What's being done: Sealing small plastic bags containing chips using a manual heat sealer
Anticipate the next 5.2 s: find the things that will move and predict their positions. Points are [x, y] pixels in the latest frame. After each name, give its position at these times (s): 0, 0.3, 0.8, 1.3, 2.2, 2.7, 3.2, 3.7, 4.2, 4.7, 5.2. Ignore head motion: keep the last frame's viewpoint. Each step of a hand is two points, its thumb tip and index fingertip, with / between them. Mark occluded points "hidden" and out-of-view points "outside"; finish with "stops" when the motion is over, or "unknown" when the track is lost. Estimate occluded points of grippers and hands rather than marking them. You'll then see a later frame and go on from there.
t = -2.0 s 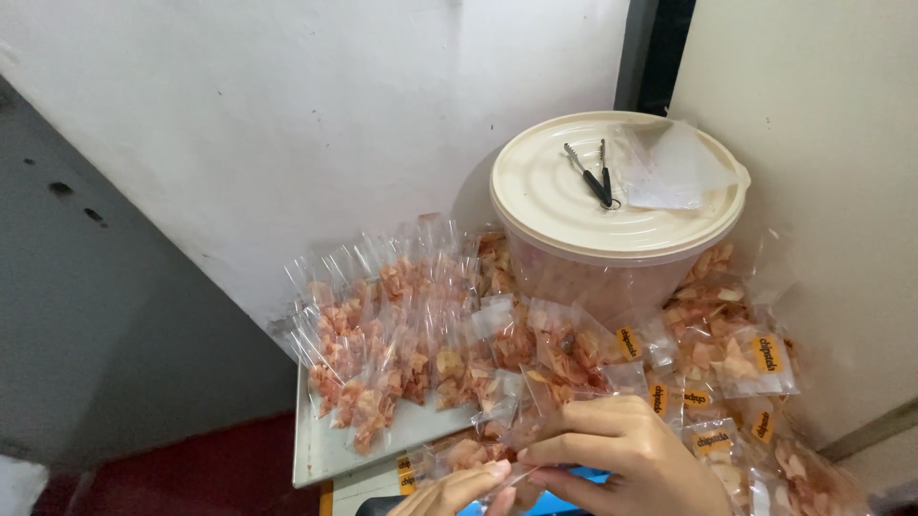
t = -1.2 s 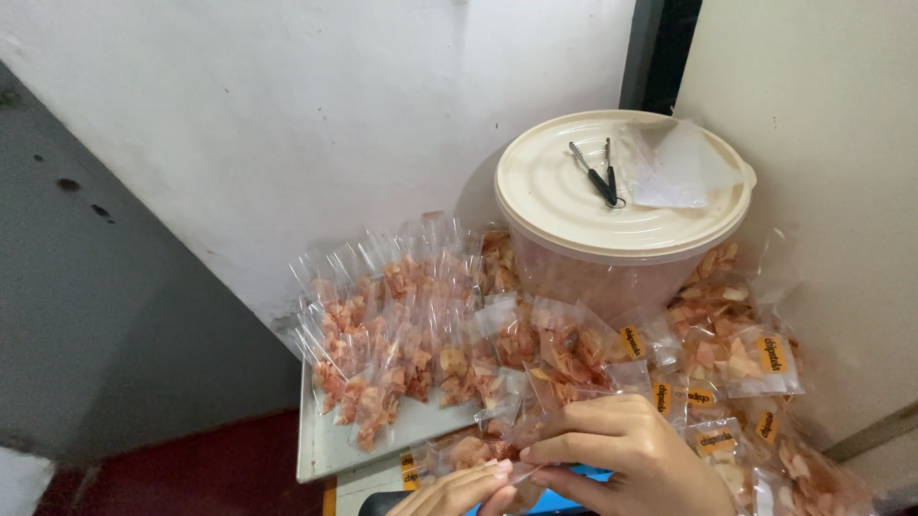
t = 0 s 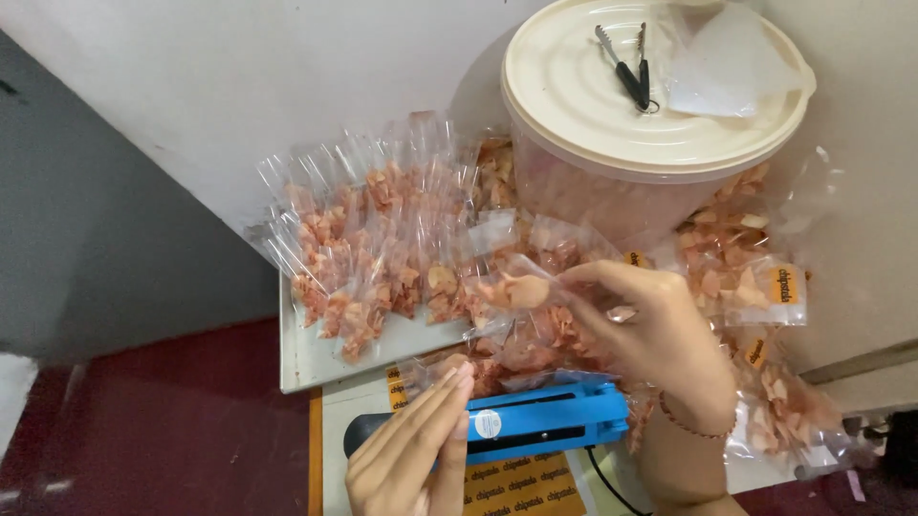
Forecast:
small clear bag of chips: [514, 291] [488, 346] [485, 360] [477, 366] [468, 370] stops
small clear bag of chips: [364, 318] [364, 318] [364, 318] [364, 318] [364, 318] [364, 318] [364, 318] [355, 321] [319, 294] [467, 509] [514, 409]
left hand: [463, 414]/[472, 378] [455, 419]/[464, 384] [450, 432]/[459, 396] [459, 431]/[463, 401] [335, 462]/[329, 426] unknown
right hand: [562, 303]/[556, 289] [510, 345]/[505, 341] [511, 345]/[500, 354] [510, 354]/[507, 358] [697, 422]/[697, 365] [534, 436]/[506, 379] outside/[476, 425] [410, 325]/[393, 295] [451, 337]/[429, 310] outside/[483, 434] [538, 371]/[517, 344]

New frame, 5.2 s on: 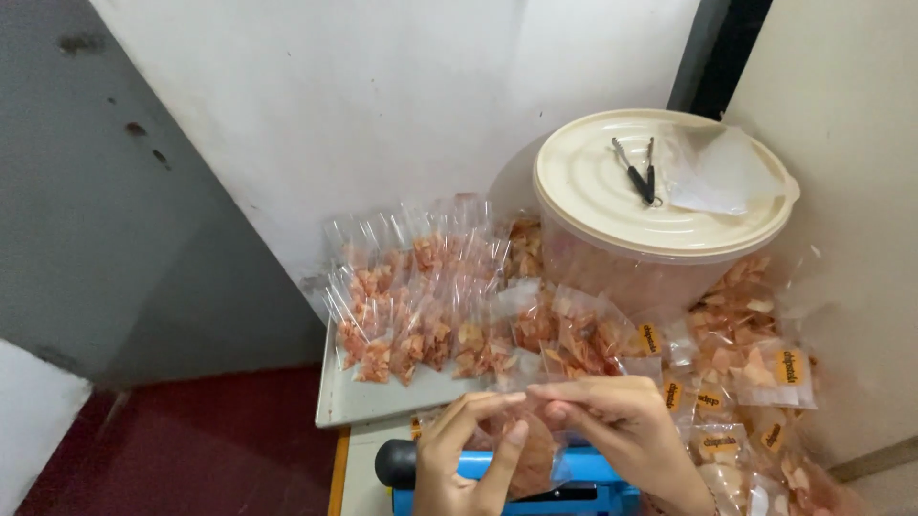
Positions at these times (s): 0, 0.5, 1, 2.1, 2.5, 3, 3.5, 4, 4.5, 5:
small clear bag of chips: [528, 447] [518, 443] [522, 462] [531, 434] [554, 454] [554, 476] [557, 503] [537, 442] [497, 429] outside
left hand: [516, 415]/[525, 403] [498, 418]/[509, 400] [483, 423]/[500, 418] [533, 438]/[531, 416] [531, 462]/[537, 448] [524, 492]/[534, 476] [533, 508]/[544, 488] [556, 438]/[566, 452] [508, 418]/[515, 434] outside/[478, 505]
right hand: [550, 413]/[533, 388] [547, 421]/[531, 382] [564, 410]/[540, 412] [538, 423]/[539, 412] [554, 471]/[570, 447] [572, 490]/[583, 465] [590, 510]/[608, 476] [593, 415]/[580, 412] [580, 389]/[590, 351] [713, 408]/[660, 368]

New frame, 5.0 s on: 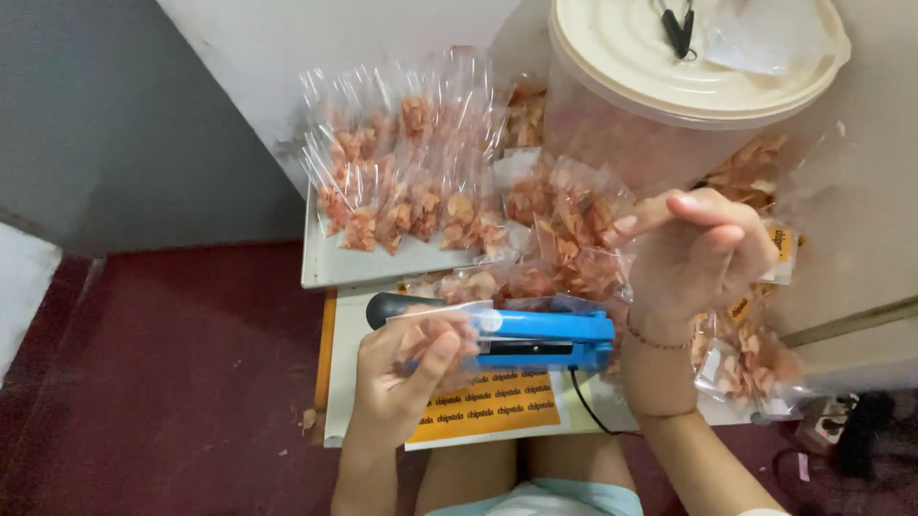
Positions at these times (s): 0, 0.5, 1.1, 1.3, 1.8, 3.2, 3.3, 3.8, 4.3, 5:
small clear bag of chips: [442, 343] [463, 397] [472, 403] [474, 401] [480, 398] [475, 399] [476, 399] [479, 395] stops
left hand: [450, 341]/[467, 334] [471, 368]/[480, 385] [479, 352]/[478, 408] [483, 356]/[482, 404] [499, 353]/[498, 386] [501, 352]/[494, 381] [502, 354]/[494, 380] [506, 355]/[499, 380] [497, 348]/[491, 385] [500, 345]/[495, 376]
right hand: [725, 236]/[672, 202] [454, 210]/[439, 225] [348, 316]/[342, 328] [348, 316]/[347, 329] [347, 323]/[356, 338] stops

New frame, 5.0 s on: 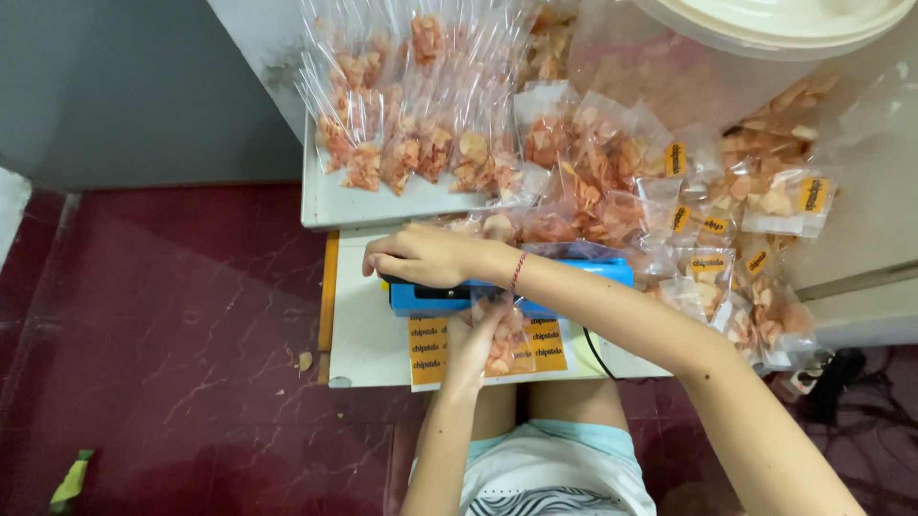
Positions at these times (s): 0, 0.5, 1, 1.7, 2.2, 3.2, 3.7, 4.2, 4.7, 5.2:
small clear bag of chips: [501, 335] [495, 332] [495, 333] [498, 314] [498, 314] [498, 314] [498, 314] [498, 314] [493, 325] [496, 326]
left hand: [518, 286]/[511, 317] [520, 281]/[507, 323] [507, 300]/[493, 335] [466, 176]/[432, 223] [471, 176]/[428, 221] [468, 177]/[424, 220] [470, 174]/[428, 217] [460, 303]/[454, 278] [496, 319]/[505, 316] [486, 303]/[480, 338]
right hand: [368, 258]/[368, 276] [372, 262]/[354, 261] [368, 266]/[361, 251] [404, 265]/[401, 269] [399, 266]/[385, 256] [399, 270]/[380, 255] [398, 263]/[379, 242] [370, 265]/[376, 257] [360, 264]/[373, 258] [366, 268]/[378, 265]

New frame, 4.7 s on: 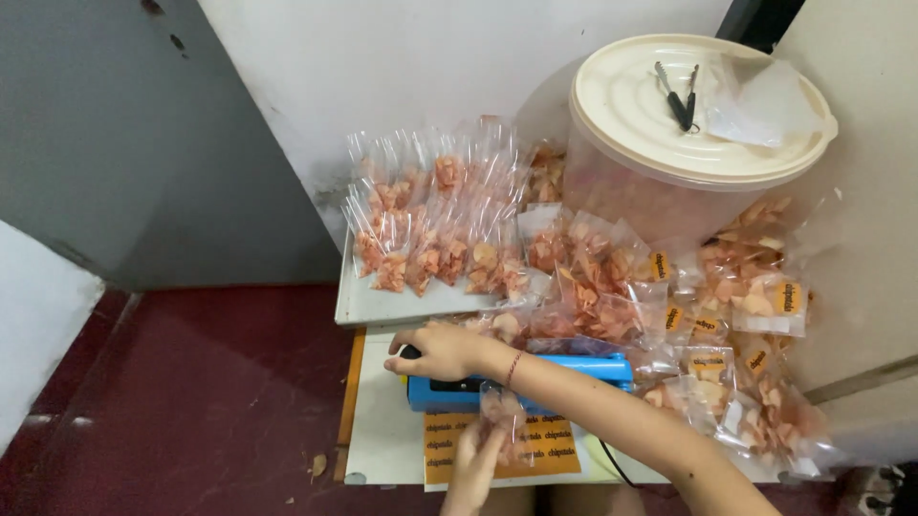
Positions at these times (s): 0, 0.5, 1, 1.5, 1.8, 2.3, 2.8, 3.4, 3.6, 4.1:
left hand: [507, 419]/[517, 416] [497, 403]/[492, 438] [495, 402]/[499, 439] [496, 403]/[501, 436] [496, 405]/[502, 437] [494, 398]/[505, 433] [498, 396]/[507, 435] [496, 400]/[506, 436] stops

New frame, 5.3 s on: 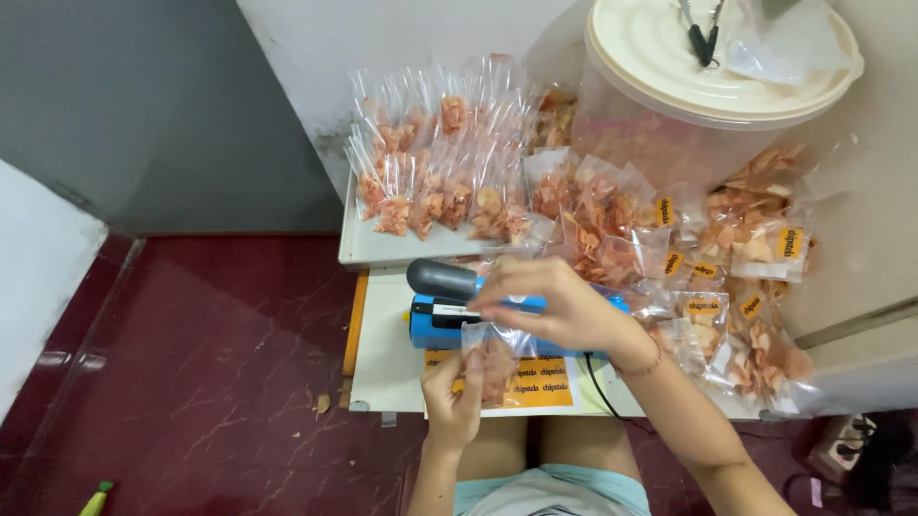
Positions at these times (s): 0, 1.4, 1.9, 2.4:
small clear bag of chips: [496, 361] [573, 407] [554, 398] [567, 402]
left hand: [478, 357]/[487, 377] [553, 407]/[563, 397] [542, 398]/[544, 390] [553, 402]/[556, 395]
right hand: [484, 313]/[471, 309] [564, 405]/[567, 401] [561, 394]/[553, 385] [557, 404]/[578, 396]

